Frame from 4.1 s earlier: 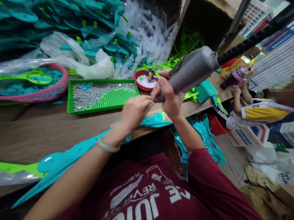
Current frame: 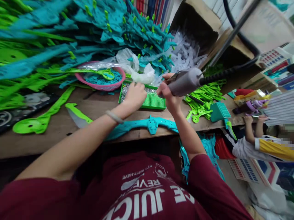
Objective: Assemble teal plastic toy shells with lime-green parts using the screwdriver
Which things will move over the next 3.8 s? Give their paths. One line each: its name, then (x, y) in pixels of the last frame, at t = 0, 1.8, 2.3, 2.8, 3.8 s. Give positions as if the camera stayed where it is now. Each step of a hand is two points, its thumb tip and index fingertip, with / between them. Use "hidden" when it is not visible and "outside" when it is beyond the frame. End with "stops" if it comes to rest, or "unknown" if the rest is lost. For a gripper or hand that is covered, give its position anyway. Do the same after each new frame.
grey electric screwdriver: (183, 84) (143, 106) (152, 107) (151, 112) (149, 100)
teal outer cover shell: (152, 125) (125, 118) (121, 116) (126, 119) (130, 122)
left hand: (146, 94)/(148, 95) (117, 135)/(120, 124) (122, 132)/(124, 123) (123, 133)/(125, 123) (129, 115)/(132, 108)
right hand: (164, 83)/(168, 80) (121, 113)/(128, 111) (131, 113)/(136, 110) (126, 113)/(133, 110) (128, 104)/(130, 102)

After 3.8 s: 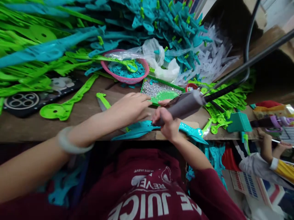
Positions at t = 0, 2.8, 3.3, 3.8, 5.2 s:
grey electric screwdriver: (183, 106) (153, 102) (177, 122) hidden (205, 82)
teal outer cover shell: (158, 127) (145, 127) (140, 141) (142, 146) (172, 132)
lime-green and clear blade: (104, 104) (104, 104) (104, 104) (104, 104) (108, 110)
left hand: (150, 114)/(153, 106) (131, 135)/(134, 122) (140, 108)/(135, 106) (121, 142)/(125, 141) (116, 127)/(129, 119)
right hand: (161, 107)/(159, 103) (121, 111)/(125, 110) (155, 119)/(151, 109) unknown

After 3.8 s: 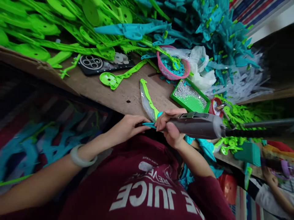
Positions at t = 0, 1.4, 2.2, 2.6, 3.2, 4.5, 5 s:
teal outer cover shell: (184, 137) (198, 135) (193, 131) (191, 133) (192, 132) (192, 129) (193, 128)
lime-green and clear blade: (147, 101) (149, 95) (146, 92) (146, 92) (146, 92) (151, 102) (149, 93)
left hand: (151, 126)/(150, 126) (150, 111)/(161, 109) (153, 119)/(158, 112) (155, 119)/(158, 112) (154, 119)/(160, 112) (154, 128)/(152, 127) (152, 115)/(161, 116)

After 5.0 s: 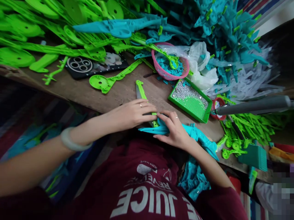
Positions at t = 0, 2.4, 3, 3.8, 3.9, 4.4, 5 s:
teal outer cover shell: (192, 133) (186, 129) (187, 129) (196, 116) (198, 118) (196, 119) (196, 119)
teal shell with wiring: hidden hidden (182, 130) (196, 137) (197, 138) (196, 136) (196, 136)
lime-green and clear blade: (142, 97) (170, 109) stops
right hand: (153, 137)/(155, 115) (196, 135)/(198, 127) (197, 136)/(196, 128) (206, 125)/(210, 115) (212, 132)/(214, 124) (207, 161)/(209, 145) (206, 152)/(207, 143)

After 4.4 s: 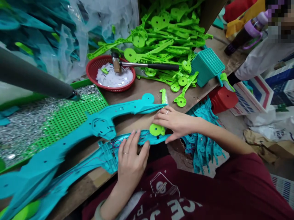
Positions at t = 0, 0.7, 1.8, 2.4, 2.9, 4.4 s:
grey electric screwdriver: (30, 76) (30, 76) (164, 27) (208, 90) (189, 116) hidden
teal shell with wiring: (108, 156) (105, 159) (94, 170) (99, 163) (86, 169) (81, 173)
lime-green and clear blade: (163, 110) (165, 110) (156, 130) (158, 121) (147, 126) (143, 129)
left hand: (146, 147)/(149, 143) (144, 147)/(148, 143) (153, 161)/(151, 150) (157, 137)/(153, 129) (149, 140)/(145, 131) (149, 141)/(147, 130)
right hand: (162, 144)/(151, 125) (154, 138)/(150, 125) unknown

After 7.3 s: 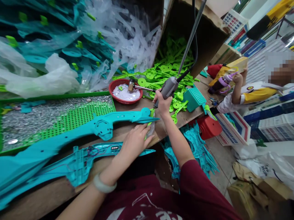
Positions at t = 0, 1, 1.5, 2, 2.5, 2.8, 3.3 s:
grey electric screwdriver: (167, 90) (150, 60) (100, 46) (152, 49) (167, 90) (167, 90) (167, 107)
teal outer cover shell: (102, 127) (83, 130) (73, 131) (60, 123) (41, 110) stops
lime-green and clear blade: (151, 126) (152, 141) (152, 141) (152, 141) (151, 129) (152, 129) (149, 134)
right hand: (156, 90)/(157, 92) (108, 42)/(122, 55) (63, 55)/(95, 66) (135, 53)/(143, 62) (157, 89)/(158, 92) (157, 89)/(158, 91) (153, 108)/(155, 106)

